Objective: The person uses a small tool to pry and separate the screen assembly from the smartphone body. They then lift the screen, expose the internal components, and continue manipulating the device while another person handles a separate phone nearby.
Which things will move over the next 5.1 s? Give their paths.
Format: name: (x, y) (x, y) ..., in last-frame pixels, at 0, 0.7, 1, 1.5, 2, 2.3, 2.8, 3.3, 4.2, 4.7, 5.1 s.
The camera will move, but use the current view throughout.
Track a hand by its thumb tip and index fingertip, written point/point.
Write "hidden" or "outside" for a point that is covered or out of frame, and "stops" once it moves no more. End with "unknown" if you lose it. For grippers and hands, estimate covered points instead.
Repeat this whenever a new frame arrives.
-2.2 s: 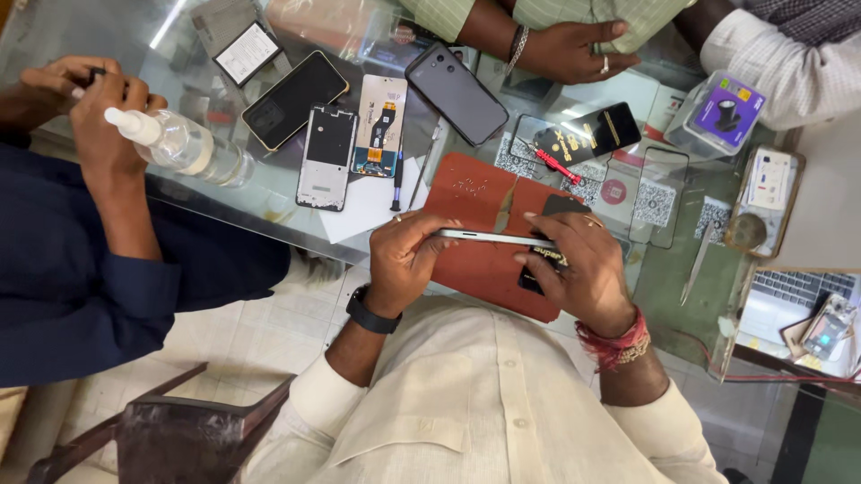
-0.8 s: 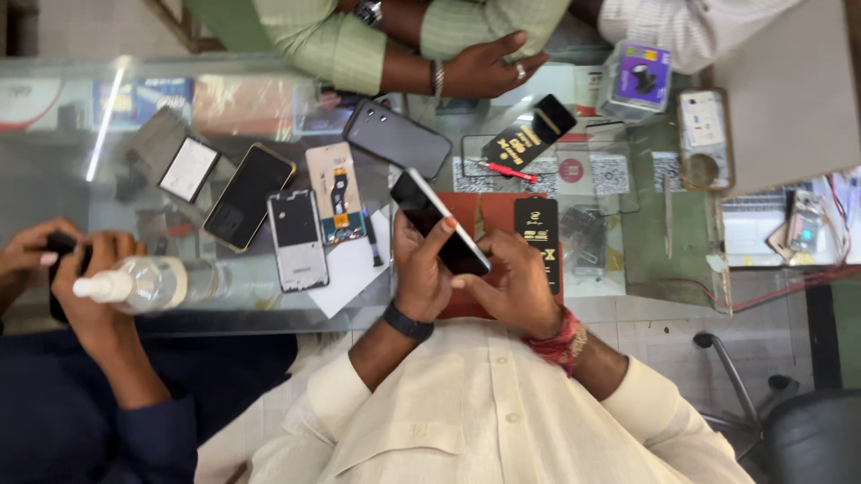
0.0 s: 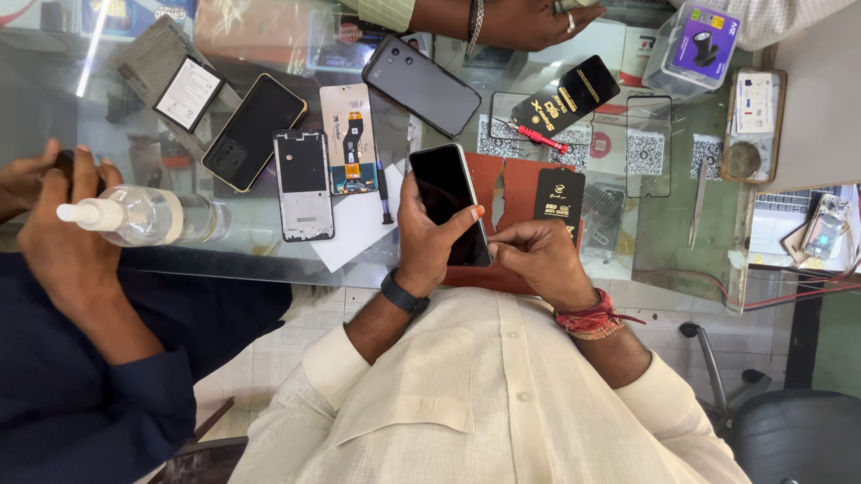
smartphone with exposed battery: (449, 204) (463, 213) (471, 218) (491, 222) (515, 216) (503, 223) (505, 233) (511, 255) (505, 271) (513, 269) (512, 274)
left hand: (476, 209)/(447, 168) (484, 213)/(462, 175) (491, 218)/(470, 182) (509, 229)/(488, 180) (534, 235)/(500, 164) (523, 245)/(500, 177) (517, 261)/(503, 188) (517, 281)/(518, 213) (495, 283)/(512, 231) (488, 281)/(519, 236) (494, 280)/(525, 245)
right hand: (494, 250)/(488, 245) (498, 254)/(496, 254) (501, 244)/(500, 235) (521, 226)/(517, 211) (551, 205)/(542, 206) (545, 205)/(545, 185) (552, 231)/(544, 219) (556, 268)/(549, 256) (542, 289)/(530, 268) (541, 270)/(533, 248) (542, 282)/(534, 263)

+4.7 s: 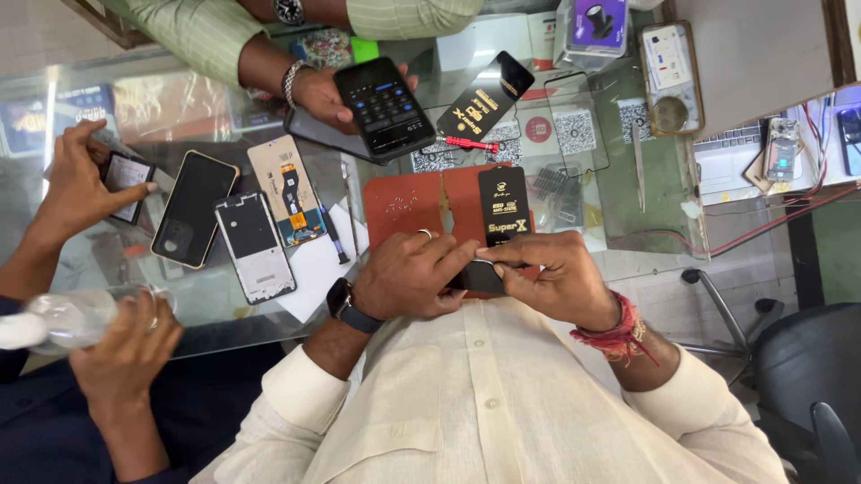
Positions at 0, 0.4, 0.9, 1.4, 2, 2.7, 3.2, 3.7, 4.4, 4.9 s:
smartphone with exposed battery: (476, 274) (478, 279) (468, 250) (440, 236) (439, 234) (439, 218) (462, 233) (460, 238) (470, 232) (474, 222)
left hand: (458, 291)/(474, 242) (462, 289)/(481, 249) (406, 219)/(402, 202) (433, 211)/(400, 191) (461, 216)/(415, 185) (468, 201)/(427, 167) (466, 204)/(452, 180) (466, 206)/(449, 184) (493, 232)/(461, 175) (494, 234)/(472, 178)
right hand: (502, 270)/(488, 251) (510, 279)/(498, 263) (539, 260)/(534, 249) (500, 277)/(489, 264) (493, 275)/(481, 257) (472, 236)/(473, 225) (487, 232)/(488, 227) (486, 229)/(481, 210) (497, 216)/(494, 199) (509, 219)/(512, 186)

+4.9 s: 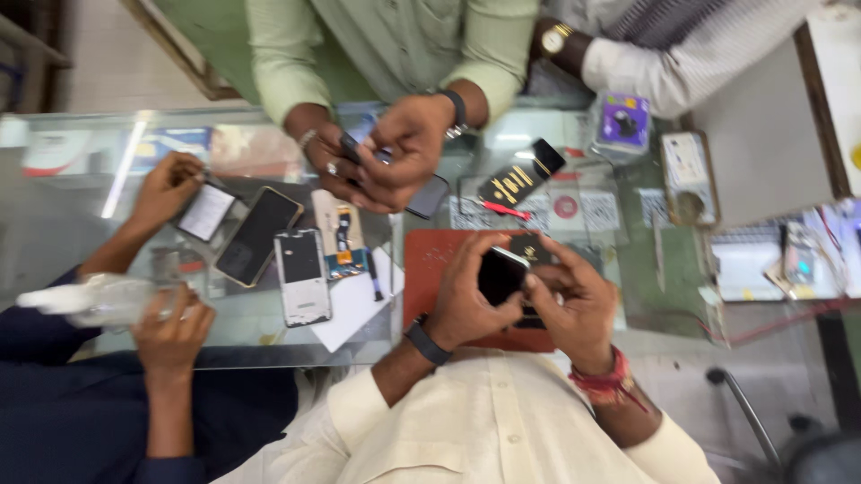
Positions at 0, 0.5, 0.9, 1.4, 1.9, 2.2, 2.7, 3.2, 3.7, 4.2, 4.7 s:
smartphone with exposed battery: (500, 277) (521, 277) (528, 294) (545, 307) (525, 305) (516, 304) (515, 299) (527, 298) (526, 299) (521, 299) (460, 267)
left hand: (518, 291)/(504, 237) (532, 299)/(521, 244) (530, 313)/(544, 263) (544, 320)/(563, 265) (522, 323)/(557, 277) (506, 324)/(552, 289) (513, 318)/(556, 278) (530, 307)/(584, 283) (507, 310)/(523, 263) (492, 297)/(517, 272) (478, 290)/(468, 238)
right hand: (533, 279)/(539, 249) (554, 275)/(549, 264) (568, 306)/(555, 282) (576, 313)/(562, 301) (552, 313)/(540, 296) (542, 315)/(538, 308) (546, 310)/(546, 303) (561, 302)/(557, 277) (565, 302)/(565, 284) (563, 307)/(560, 288) (525, 314)/(528, 271)

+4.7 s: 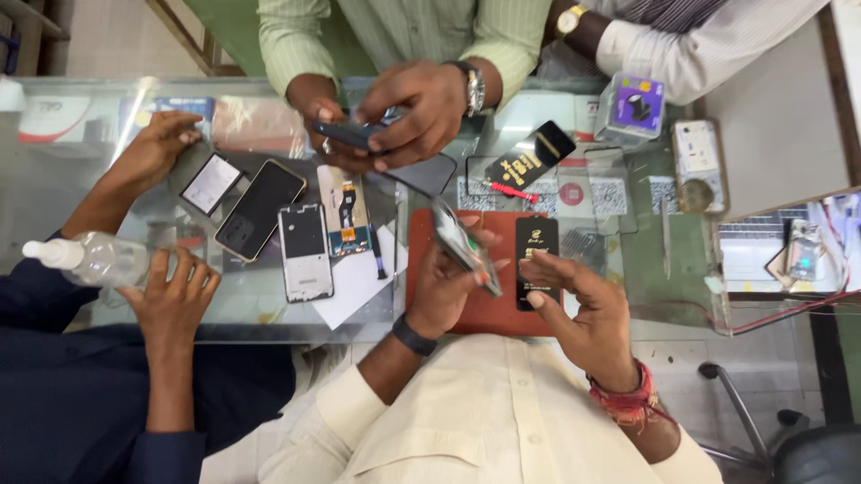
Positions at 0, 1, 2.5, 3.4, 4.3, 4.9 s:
smartphone with exposed battery: (465, 247) (309, 264) (477, 267) (484, 280) stops
left hand: (484, 271)/(475, 218) (289, 282)/(314, 235) (493, 316)/(477, 249) (501, 325)/(490, 264) stops
right hand: (531, 296)/(535, 253) (384, 359)/(416, 347) (474, 311)/(507, 245) (479, 293)/(503, 235) (495, 300)/(488, 229) (590, 369)/(579, 406)

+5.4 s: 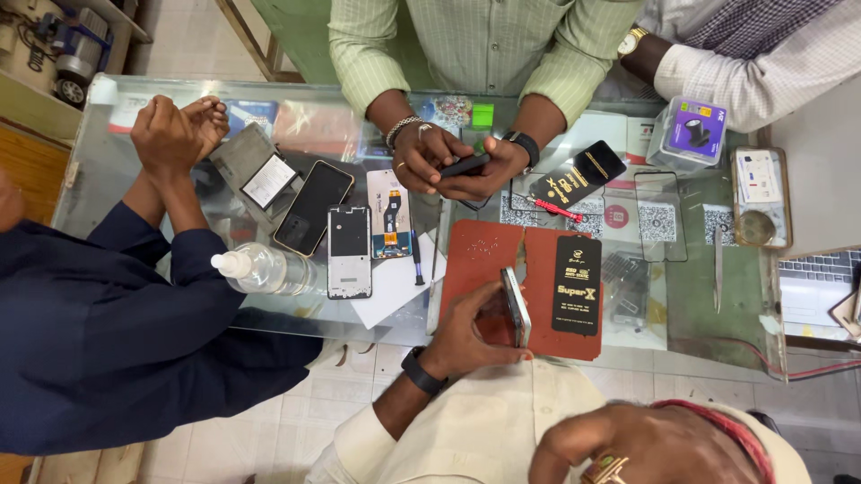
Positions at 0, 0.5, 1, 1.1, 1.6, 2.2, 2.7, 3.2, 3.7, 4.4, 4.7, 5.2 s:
smartphone with exposed battery: (511, 309) (514, 314) (500, 319) (499, 318) (509, 317) (510, 311) (519, 317) (521, 318) (519, 321) (550, 279) (547, 271) (512, 262)
small black motherboard cover: hidden hidden hidden hidden hidden hidden hidden hidden hidden (518, 253) (520, 245) (489, 238)
left hand: (525, 362)/(517, 287) (531, 365)/(515, 279) (532, 361)/(499, 292) (535, 357)/(498, 289) (540, 359)/(505, 287) (539, 354)/(507, 284) (546, 359)/(515, 288) (547, 359)/(515, 287) (549, 363)/(514, 290) (565, 297)/(545, 244) (563, 291)/(552, 240) (444, 254)/(520, 213)
right hand: outside (489, 197)/(482, 155) (492, 194)/(479, 170) (495, 203)/(483, 183) (523, 231)/(517, 225) (521, 238)/(496, 223) (504, 229)/(510, 221) (509, 224)/(501, 219) (515, 234)/(567, 173) (581, 357)/(586, 289) (568, 325)/(572, 279) (525, 319)/(552, 266)

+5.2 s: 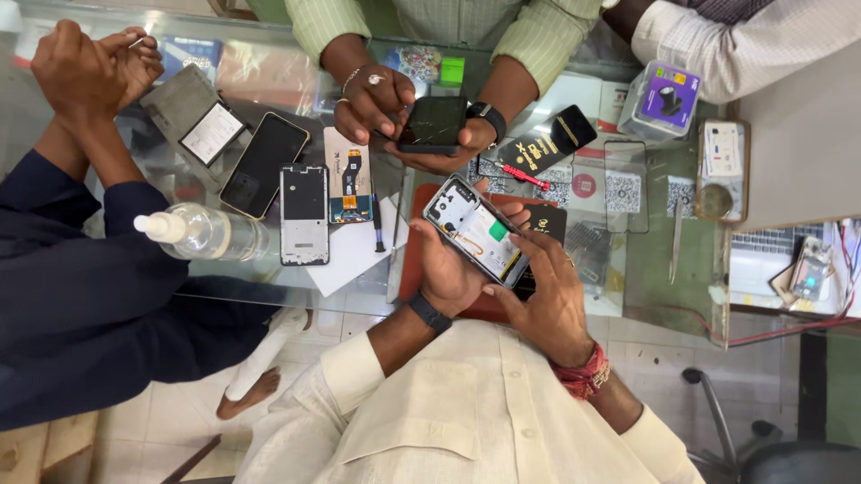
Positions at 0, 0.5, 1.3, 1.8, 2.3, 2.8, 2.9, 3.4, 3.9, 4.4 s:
smartphone with exposed battery: (476, 231) (522, 257) (520, 244) stops
small black motherboard cover: (453, 206) (507, 224) (509, 214) (512, 214) (510, 217) (510, 220) (508, 217) (507, 216) (584, 214) (591, 216)
left hand: (405, 221)/(487, 179) (451, 228)/(517, 239) (470, 269)/(476, 243) (464, 268)/(434, 214) (497, 299)/(502, 268) (510, 303)/(508, 275) (512, 300)/(508, 275) (513, 298)/(502, 283) (479, 278)/(470, 258) (469, 280)/(461, 263)
right hand: (487, 289)/(516, 236) (519, 306)/(565, 254) (508, 302)/(561, 252) (521, 282)/(533, 256) (532, 234)/(527, 224) (528, 233)/(523, 230) (524, 229)/(522, 223) (519, 223)/(522, 218) (604, 199)/(607, 202) (520, 213)/(517, 207)

